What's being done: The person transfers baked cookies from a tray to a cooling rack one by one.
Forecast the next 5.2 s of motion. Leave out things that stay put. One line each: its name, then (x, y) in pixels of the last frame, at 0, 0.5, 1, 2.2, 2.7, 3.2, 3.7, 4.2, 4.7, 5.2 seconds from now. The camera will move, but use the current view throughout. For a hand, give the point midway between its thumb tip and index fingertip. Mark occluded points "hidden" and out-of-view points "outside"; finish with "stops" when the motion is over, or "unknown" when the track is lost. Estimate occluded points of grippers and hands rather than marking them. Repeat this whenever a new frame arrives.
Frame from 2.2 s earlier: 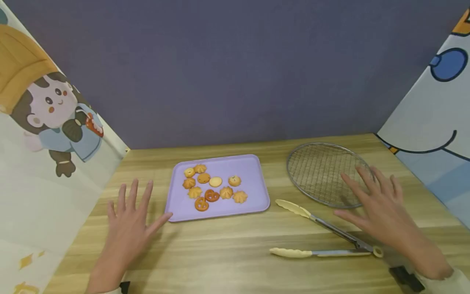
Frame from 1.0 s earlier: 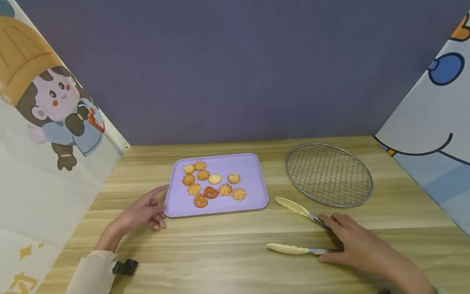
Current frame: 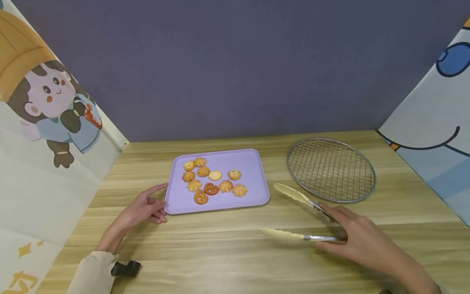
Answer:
metal tongs with cream tips: (312, 221) (302, 211) (286, 189) (276, 193) (277, 195) (286, 188) (299, 171) (325, 158) (332, 159) (332, 162)
golden flower-shaped cookie: (240, 190) (240, 190) (240, 190) (240, 190) (240, 192) (248, 183) (263, 162) (291, 145) (300, 147) (302, 151)
right hand: (320, 226) (308, 213) (290, 193) (278, 198) (282, 202) (289, 191) (305, 176) (328, 161) (337, 161) (338, 164)

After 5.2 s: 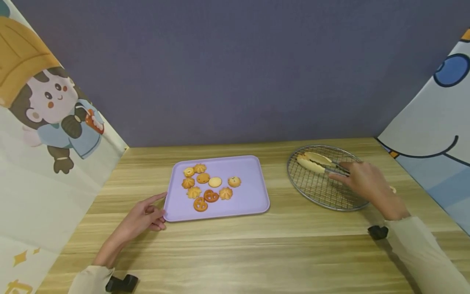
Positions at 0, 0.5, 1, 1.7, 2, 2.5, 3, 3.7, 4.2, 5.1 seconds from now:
metal tongs with cream tips: (332, 169) (332, 167) (321, 169) (292, 181) (278, 177) (263, 179) (263, 181) (264, 184) (264, 182) (274, 183)
round cookie with dark specks: (234, 181) (234, 181) (234, 181) (234, 181) (234, 181) (234, 181) (234, 181) (236, 179) (235, 177) (242, 175)
right hand: (338, 171) (339, 169) (325, 172) (296, 180) (280, 176) (265, 180) (265, 184) (263, 186) (264, 184) (274, 185)

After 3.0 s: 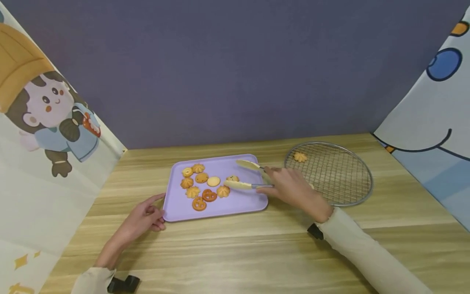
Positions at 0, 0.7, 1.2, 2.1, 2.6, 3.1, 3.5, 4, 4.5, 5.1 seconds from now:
metal tongs with cream tips: (261, 180) (262, 182) (261, 181) (272, 181) (282, 183) (295, 172) (313, 162) (328, 159) (334, 159) (339, 161)
round cookie with dark specks: (232, 180) (234, 178) (233, 176) (240, 174) (250, 176) (261, 163) (280, 151) (297, 146) (306, 149) (312, 150)
right hand: (263, 182) (261, 184) (261, 182) (272, 183) (283, 186) (296, 175) (313, 164) (329, 160) (337, 162) (342, 163)

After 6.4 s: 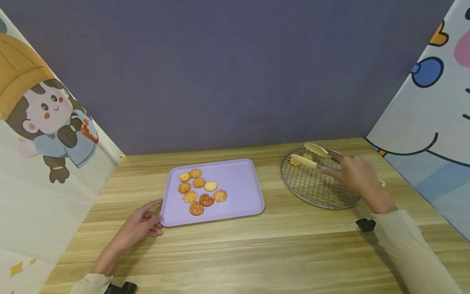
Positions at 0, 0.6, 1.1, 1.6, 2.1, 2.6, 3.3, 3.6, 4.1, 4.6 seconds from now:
metal tongs with cream tips: (328, 162) (308, 167) (287, 180) (269, 192) (255, 199) (247, 201) (248, 199) (249, 199) (251, 199) (262, 198)
golden swirl cookie: (220, 196) (220, 196) (220, 196) (220, 196) (220, 196) (220, 196) (222, 193) (222, 193) (224, 193) (232, 191)
right hand: (330, 165) (308, 167) (289, 182) (272, 195) (254, 200) (247, 203) (247, 201) (248, 202) (250, 201) (262, 201)

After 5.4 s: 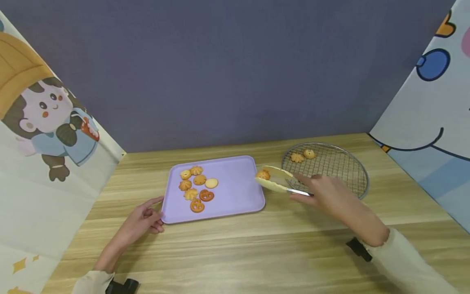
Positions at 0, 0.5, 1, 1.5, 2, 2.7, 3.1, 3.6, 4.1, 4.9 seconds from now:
metal tongs with cream tips: (295, 185) (306, 175) (324, 165) (335, 163) (344, 162) (349, 164) (351, 165) (350, 161) (330, 167) (288, 185)
golden swirl cookie: (263, 176) (276, 165) (296, 152) (309, 151) (319, 150) (326, 154) (327, 156) stops
right hand: (295, 188) (307, 177) (327, 166) (337, 165) (346, 164) (351, 171) (352, 173) (352, 164) (331, 167) (290, 186)

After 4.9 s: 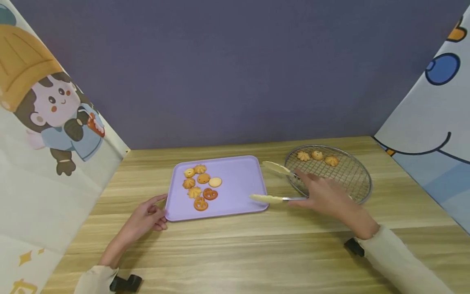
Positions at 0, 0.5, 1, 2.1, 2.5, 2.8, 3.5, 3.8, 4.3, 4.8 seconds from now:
metal tongs with cream tips: (292, 186) (272, 191) (251, 198) (240, 193) (244, 194) (246, 193) (272, 191) (296, 184) (313, 171) (322, 168)
dark brown pretzel-shaped cookie: (210, 194) (210, 194) (210, 194) (213, 192) (217, 193) (219, 192) (238, 187) (261, 177) (280, 161) (291, 158)
right hand: (294, 188) (272, 194) (250, 201) (238, 196) (243, 197) (244, 195) (273, 193) (296, 187) (313, 174) (322, 171)

